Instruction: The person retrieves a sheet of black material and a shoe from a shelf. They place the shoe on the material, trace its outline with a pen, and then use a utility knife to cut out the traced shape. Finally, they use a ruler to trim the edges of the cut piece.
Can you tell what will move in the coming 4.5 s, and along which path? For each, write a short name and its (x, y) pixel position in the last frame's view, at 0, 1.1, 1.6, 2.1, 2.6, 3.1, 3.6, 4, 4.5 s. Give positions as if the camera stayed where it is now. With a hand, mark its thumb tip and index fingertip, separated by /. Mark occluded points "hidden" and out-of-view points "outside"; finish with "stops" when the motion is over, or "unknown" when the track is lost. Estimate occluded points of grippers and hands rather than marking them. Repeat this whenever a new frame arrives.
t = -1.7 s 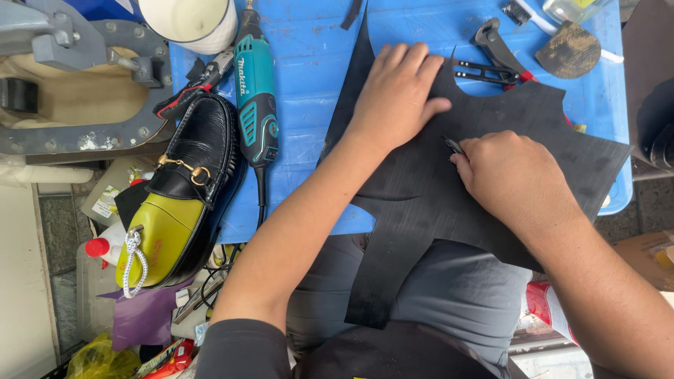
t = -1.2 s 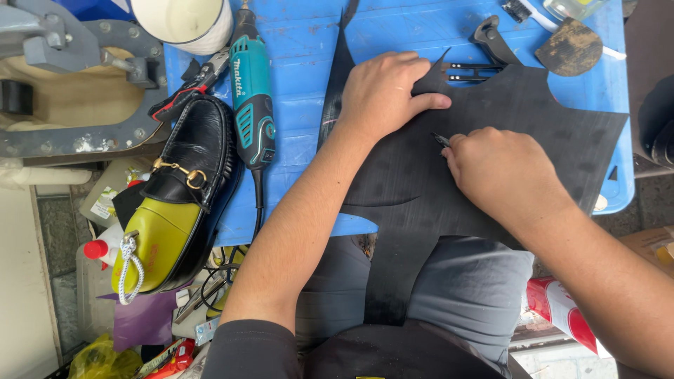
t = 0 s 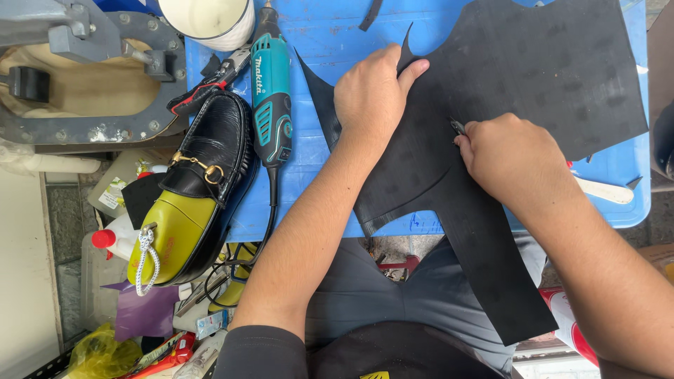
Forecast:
large black rubber sheet: (479, 111) (475, 119) (472, 120) (470, 125) (479, 126) (488, 128) (487, 126) (492, 124) (482, 126)
grey and red utility knife: (459, 128) (459, 168) (457, 179) (489, 202) (475, 216) (478, 218) (475, 220) (477, 220) (485, 217)
left hand: (428, 63)/(390, 74) (426, 68)/(392, 76) (427, 69)/(392, 76) (377, 179)/(331, 143) (360, 218)/(380, 176) (396, 169)/(390, 166) (390, 131)/(383, 129) (395, 132)/(389, 127) (423, 206)/(421, 154)
right hand: (460, 138)/(475, 144) (456, 174)/(468, 196) (455, 186)/(467, 200) (460, 213)/(480, 199) (450, 229)/(465, 191) (451, 233)/(465, 178) (451, 232)/(463, 181) (450, 231)/(462, 180) (458, 226)/(465, 186)

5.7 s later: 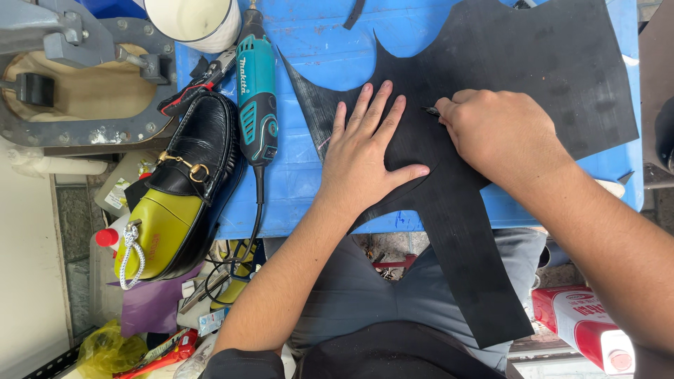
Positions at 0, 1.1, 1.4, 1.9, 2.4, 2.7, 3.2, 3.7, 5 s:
large black rubber sheet: (474, 121) (474, 121) (474, 121) (474, 121) (463, 127) (459, 123) (473, 124) stops
grey and red utility knife: (434, 112) (449, 162) (448, 168) (453, 179) (507, 198) (516, 205) (506, 180) (448, 217) (482, 225)
left hand: (429, 176)/(401, 100) (430, 175)/(402, 99) (431, 175)/(403, 100) (433, 190)/(403, 105) (373, 156)/(313, 120) (377, 178)/(326, 126) (412, 163)/(441, 142) (417, 170)/(440, 139) (427, 195)/(438, 127)
right hand: (447, 121)/(445, 108) (448, 168)/(456, 173) (446, 175)/(454, 184) (454, 191)/(453, 173) (472, 197)/(492, 196) (475, 191)/(499, 169) (493, 186)/(512, 166) (441, 180)/(454, 179) (465, 196)/(472, 192)

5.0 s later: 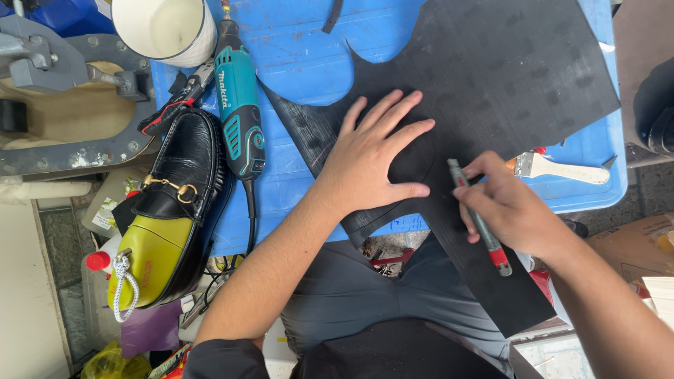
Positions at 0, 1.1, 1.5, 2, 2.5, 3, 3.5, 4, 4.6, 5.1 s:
large black rubber sheet: (463, 116) (463, 130) (476, 133) (454, 147) (444, 154) (446, 169) stops
grey and red utility knife: (479, 218) (524, 176) (519, 183) (508, 189) (511, 210) (497, 165) (463, 140) (457, 143) (454, 148) (409, 139)
left hand: (422, 193)/(427, 124) (342, 197)/(361, 179) (339, 159)/(327, 155) (385, 233)/(390, 212) (398, 182)/(396, 148) (409, 185)/(403, 166) (401, 170)/(395, 170) (381, 156)/(374, 156) (391, 185)/(388, 168) (385, 205)/(400, 162)
right hand: (460, 191)/(466, 186) (474, 181)/(511, 188) (472, 190)/(510, 199) (462, 198)/(498, 206) (455, 210)/(495, 224) (447, 188)/(488, 191) (427, 175)/(466, 167) (424, 179)/(456, 171) (425, 173)/(451, 162) (416, 144)/(417, 132)

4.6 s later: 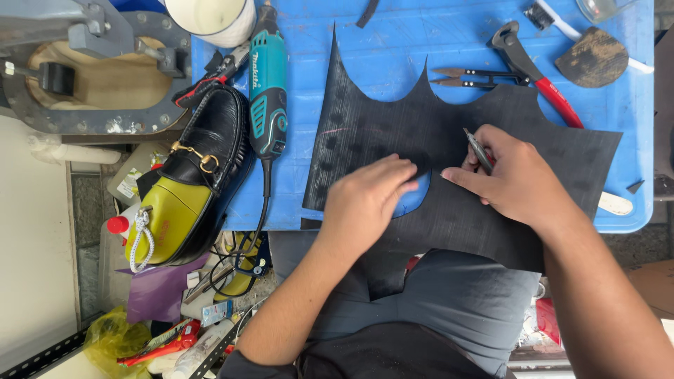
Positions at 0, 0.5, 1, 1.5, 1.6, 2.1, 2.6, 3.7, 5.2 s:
large black rubber sheet: (461, 177) (470, 177) (470, 179) (474, 181) (474, 181) (474, 179) (480, 187) (492, 195) hidden
grey and red utility knife: (479, 153) (433, 137) (433, 144) (438, 157) (438, 160) (450, 186) (471, 121) (466, 126) (401, 229)
heel-shaped black rubber piece: hidden hidden hidden hidden hidden hidden (358, 162) (162, 142) (304, 205)
left hand: (409, 180)/(409, 163) (399, 201)/(421, 159) (401, 196)/(417, 159) (404, 199)/(416, 160) (404, 199)/(416, 162) (402, 192)/(410, 157) (395, 166)/(394, 154) (76, 191)/(114, 152) (257, 253)/(205, 224)
right hand: (446, 174)/(474, 166) (440, 143)/(443, 131) (439, 157)/(441, 140) (441, 171)/(446, 159) (441, 173)/(447, 163) (445, 191)/(456, 183) (434, 145)/(461, 118) (437, 153)/(463, 136) (364, 222)/(364, 200)

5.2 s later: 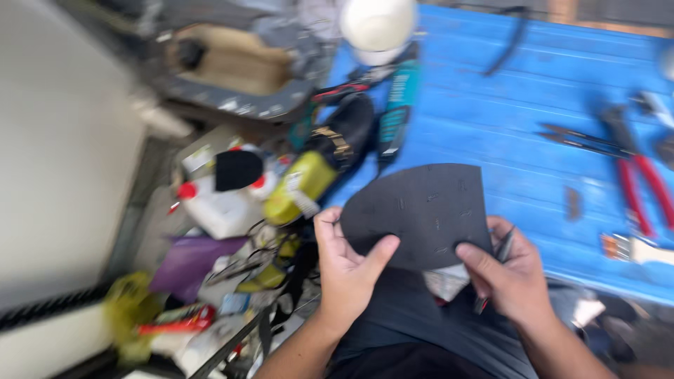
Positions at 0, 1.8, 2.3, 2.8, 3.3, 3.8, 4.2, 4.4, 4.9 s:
grey and red utility knife: (497, 265) hidden hidden hidden (587, 222) (570, 210) (568, 217) (563, 220) (562, 216)
heel-shaped black rubber piece: (419, 216) (443, 173) (443, 173) (467, 174) (503, 172) (520, 177) (505, 179) (498, 177) (494, 160)
clear plastic ruler: hidden (206, 263) (217, 258) (159, 260) (522, 190) (531, 183) (523, 184) (525, 182) (526, 167)
left hand: (388, 239)/(347, 201) (226, 248)/(223, 243) (246, 252)/(245, 244) (157, 254)/(152, 246) (508, 264)/(535, 247) (526, 202)/(520, 146) (522, 207)/(509, 148) (526, 209)/(528, 146) (525, 204)/(538, 141)

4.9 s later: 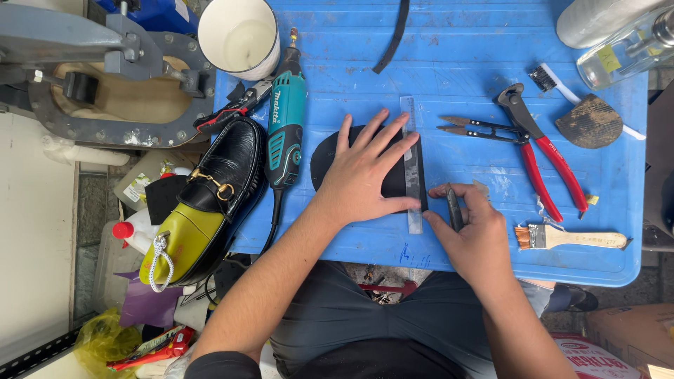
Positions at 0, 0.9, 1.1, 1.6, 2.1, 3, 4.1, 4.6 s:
grey and red utility knife: (455, 211) (462, 196) (461, 195) (465, 196) (466, 198) (468, 195) (477, 202) (475, 199)
heel-shaped black rubber piece: (369, 172) (370, 160) (363, 164) (362, 174) (362, 174) (373, 160) stops
clear plastic ruler: (411, 165) (408, 145) (396, 151) (394, 174) (388, 179) (421, 163) stops
left hand: (417, 205)/(416, 135) (413, 145)/(414, 114) (397, 154)/(401, 124) (384, 122)/(388, 103) (389, 187)/(388, 146) (426, 190)/(419, 130) stops
right hand: (428, 215)/(443, 192) (434, 192)/(447, 166) (435, 192)/(447, 167) (437, 190)/(446, 168) (440, 192)/(449, 171) (438, 192)/(458, 163) (480, 187)/(466, 158) (476, 182)/(484, 165)

